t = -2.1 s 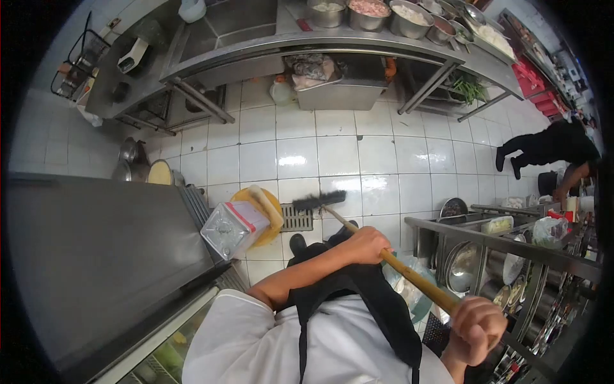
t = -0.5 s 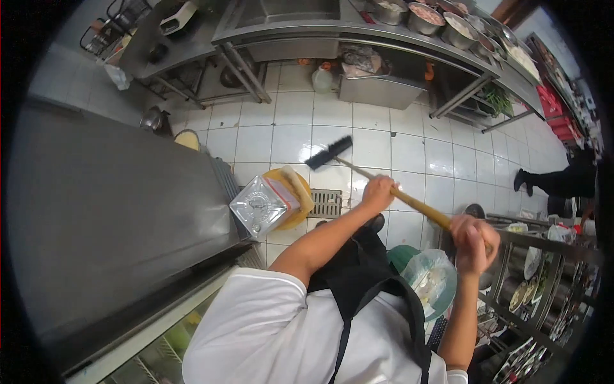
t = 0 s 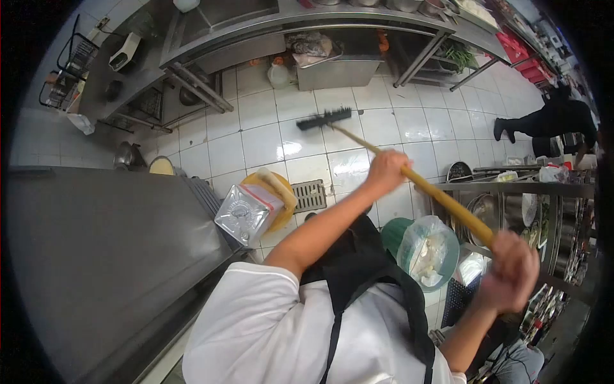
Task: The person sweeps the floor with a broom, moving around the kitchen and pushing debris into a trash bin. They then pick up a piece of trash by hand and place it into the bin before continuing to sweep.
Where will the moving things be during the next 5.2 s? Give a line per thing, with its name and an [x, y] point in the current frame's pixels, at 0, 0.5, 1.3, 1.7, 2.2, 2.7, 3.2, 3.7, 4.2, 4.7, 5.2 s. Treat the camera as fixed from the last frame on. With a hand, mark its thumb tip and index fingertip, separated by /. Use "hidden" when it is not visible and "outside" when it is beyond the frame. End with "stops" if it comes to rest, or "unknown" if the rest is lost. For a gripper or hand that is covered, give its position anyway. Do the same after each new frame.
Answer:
broom with wooden handle and black bristles: [411, 174] [390, 242] [470, 197] [534, 169] [518, 93] [516, 86] [547, 103] [544, 114] [548, 109] [562, 89] [557, 71]
left hand: [408, 166]/[400, 170] [386, 234]/[385, 233] [364, 190]/[361, 184] [298, 192]/[298, 195] [344, 179]/[341, 180] [373, 97]/[371, 100] [432, 72]/[430, 75] [462, 66]/[459, 66] [512, 63]/[510, 64] [521, 66]/[519, 65] [517, 58]/[515, 58]
right hand: [522, 252]/[507, 270] [489, 307]/[477, 320] [485, 213]/[480, 229] [561, 171]/[556, 185] [532, 96]/[530, 106] [531, 91]/[530, 97] [575, 132]/[571, 132] [556, 120]/[553, 122] [568, 122]/[566, 123] [574, 99]/[573, 101] [565, 77]/[563, 78]

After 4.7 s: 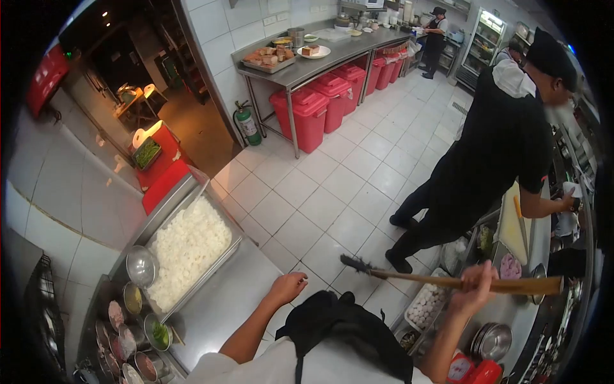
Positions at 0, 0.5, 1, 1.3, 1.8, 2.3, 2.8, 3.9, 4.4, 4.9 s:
broom with wooden handle and black bristles: [430, 280] [407, 143] [409, 102] [427, 80] [430, 66] [448, 58] [460, 62] [497, 87] [502, 100] [499, 103]
left hand: [305, 283]/[304, 278] [302, 240]/[300, 239] [310, 137]/[309, 138] [308, 153]/[306, 157] [327, 131]/[325, 135] [394, 85]/[393, 86] [455, 87]/[453, 87] [494, 107]/[492, 108] [497, 118]/[494, 118] [492, 122]/[491, 121]
right hand: [489, 263]/[482, 282] [435, 126]/[434, 141] [429, 92]/[427, 101] [449, 70]/[446, 76] [459, 55]/[454, 57] [478, 39]/[472, 43] [495, 23]/[489, 26] [517, 54]/[515, 58] [518, 77]/[516, 81] [507, 77]/[506, 80]

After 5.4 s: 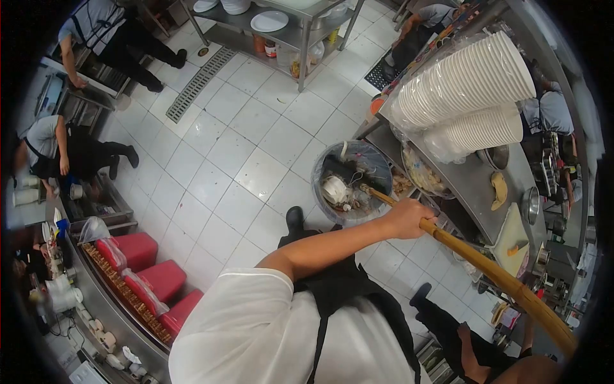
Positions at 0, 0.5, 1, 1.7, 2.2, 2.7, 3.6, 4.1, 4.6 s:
broom with wooden handle and black bristles: [434, 230] [432, 219] [412, 198] [403, 195] [422, 282] [421, 345] [375, 346] [334, 350] [241, 344]
left hand: [429, 223]/[422, 223] [424, 224]/[418, 224] [397, 209]/[393, 208] [386, 204]/[385, 203] [424, 267]/[414, 266] [416, 324]/[412, 315] [371, 318]/[370, 313] unknown
right hand: [532, 379]/[520, 366] [558, 325]/[544, 316] [568, 250]/[553, 245] [520, 253]/[508, 247] unknown

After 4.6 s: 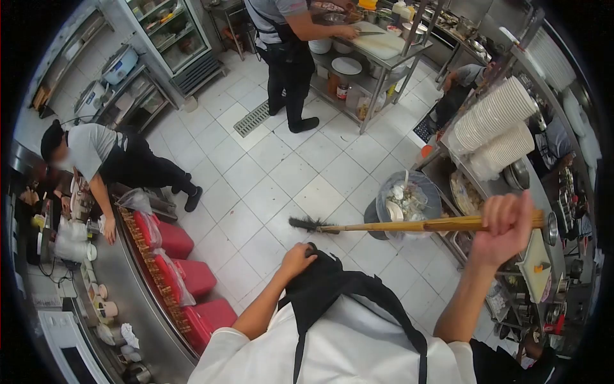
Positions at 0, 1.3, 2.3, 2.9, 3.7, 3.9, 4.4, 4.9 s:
broom with wooden handle and black bristles: [408, 226] [413, 128] [418, 101] [411, 117] [401, 106] [397, 126] [369, 182] [359, 168]
left hand: [316, 257]/[311, 251] [402, 151]/[403, 145] [418, 135]/[409, 130] [412, 134]/[408, 131] [400, 139]/[394, 134] [397, 151]/[394, 149] [369, 208]/[360, 203] [364, 189]/[359, 187]
right hand: [529, 198]/[513, 224] [450, 104]/[453, 120] [438, 63]/[439, 77] [411, 106]/[409, 108] [419, 75]/[414, 86] [409, 117]/[403, 124] [390, 180]/[381, 192] [364, 173]/[360, 186]

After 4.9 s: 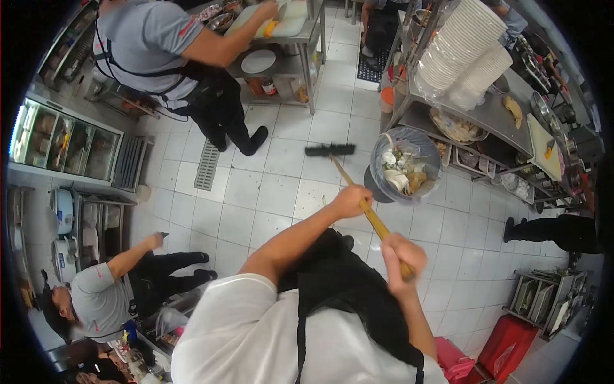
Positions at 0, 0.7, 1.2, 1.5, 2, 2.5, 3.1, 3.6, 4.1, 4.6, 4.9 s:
broom with wooden handle and black bristles: [365, 205] [303, 207] [258, 242] [228, 252] [244, 269] [311, 237] [322, 316] [324, 315] [230, 289] [131, 271] [121, 226]
left hand: [372, 205]/[365, 206] [333, 204]/[325, 204] [291, 234]/[284, 237] [270, 240]/[262, 243] [279, 259]/[273, 261] [334, 231]/[332, 230] [329, 300]/[331, 289] [243, 320]/[242, 324] [244, 323]/[245, 323] [196, 312]/[200, 312] [211, 322]/[215, 323]
right hand: [393, 251]/[395, 264] [310, 266]/[324, 285] [239, 289]/[247, 301] [195, 317]/[208, 330] [228, 329]/[234, 335] [306, 302]/[307, 309] outside [352, 305]/[356, 318] [221, 264]/[233, 282] [93, 244]/[107, 261] [108, 196]/[115, 204]

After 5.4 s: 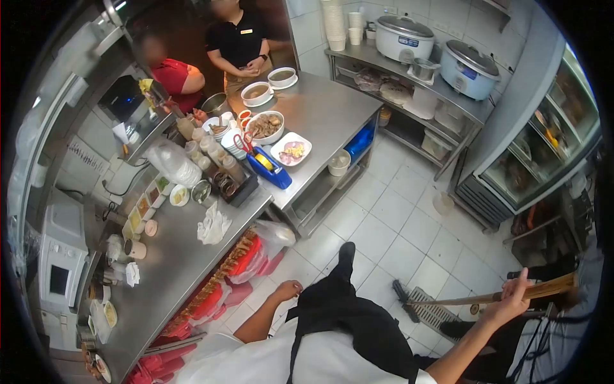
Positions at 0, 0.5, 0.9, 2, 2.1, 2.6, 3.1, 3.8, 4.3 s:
broom with wooden handle and black bristles: [470, 300] [477, 161] [479, 161] [399, 91] [399, 95] [427, 111] [443, 120] [434, 147] [467, 179]
left hand: [302, 287]/[301, 288] [430, 207]/[436, 193] [458, 187]/[460, 188] [389, 106]/[386, 105] [387, 110]/[384, 109] [419, 133]/[412, 130] [432, 144]/[430, 144] [423, 163]/[422, 162] [446, 212]/[443, 208]
right hand: [526, 272]/[515, 293] [543, 172]/[536, 194] [566, 162]/[557, 173] [430, 83]/[428, 86] [425, 88]/[424, 89] [465, 97]/[463, 101] [490, 108]/[486, 114] [467, 147]/[462, 148] [512, 153]/[505, 162]

